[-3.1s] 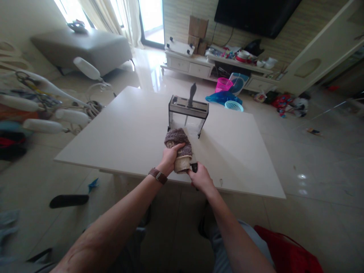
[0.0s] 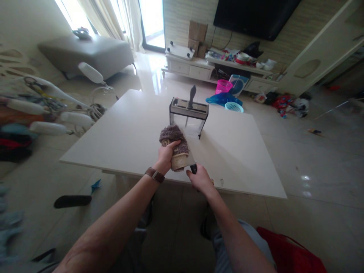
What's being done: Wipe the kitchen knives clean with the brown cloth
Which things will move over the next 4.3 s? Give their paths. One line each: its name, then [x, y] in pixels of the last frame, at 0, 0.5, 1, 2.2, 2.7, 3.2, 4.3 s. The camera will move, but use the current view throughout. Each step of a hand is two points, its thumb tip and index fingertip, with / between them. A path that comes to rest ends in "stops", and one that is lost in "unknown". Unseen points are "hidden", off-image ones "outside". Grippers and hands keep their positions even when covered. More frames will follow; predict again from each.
brown cloth: [175, 146] [178, 147] [180, 149] [182, 149] [182, 150] [184, 150] [186, 153]
left hand: [181, 142]/[177, 141] [184, 143]/[180, 141] [185, 145]/[182, 143] [187, 145]/[183, 144] [188, 146]/[184, 144] [192, 148]/[187, 143] [195, 153]/[189, 147]

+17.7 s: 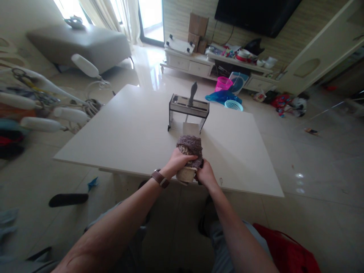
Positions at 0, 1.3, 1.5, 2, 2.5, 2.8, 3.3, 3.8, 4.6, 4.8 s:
brown cloth: [189, 155] [189, 156] [189, 155] [189, 155] [189, 156] [189, 156] [189, 156] [189, 156] [180, 150] [177, 146]
left hand: [199, 157]/[193, 148] [198, 158]/[193, 149] [199, 158]/[193, 148] [198, 157]/[192, 148] [198, 158]/[193, 148] [198, 158]/[193, 148] [198, 158]/[193, 149] [198, 158]/[192, 148] [189, 151]/[185, 144] [185, 144]/[182, 139]

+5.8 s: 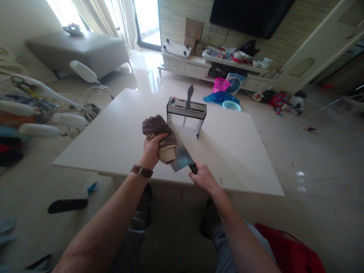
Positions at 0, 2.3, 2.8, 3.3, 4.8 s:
brown cloth: [161, 138] [149, 132] [168, 140] [158, 135] [184, 153]
steel cleaver with black handle: [182, 155] [177, 153] [187, 148] [179, 149] [209, 136]
left hand: [167, 134]/[161, 131] [154, 127]/[151, 127] [175, 137]/[170, 132] [164, 131]/[161, 129] [192, 153]/[189, 146]
right hand: [191, 173]/[188, 170] [189, 172]/[187, 170] [188, 167]/[190, 166] [186, 168]/[187, 171] [213, 150]/[207, 157]

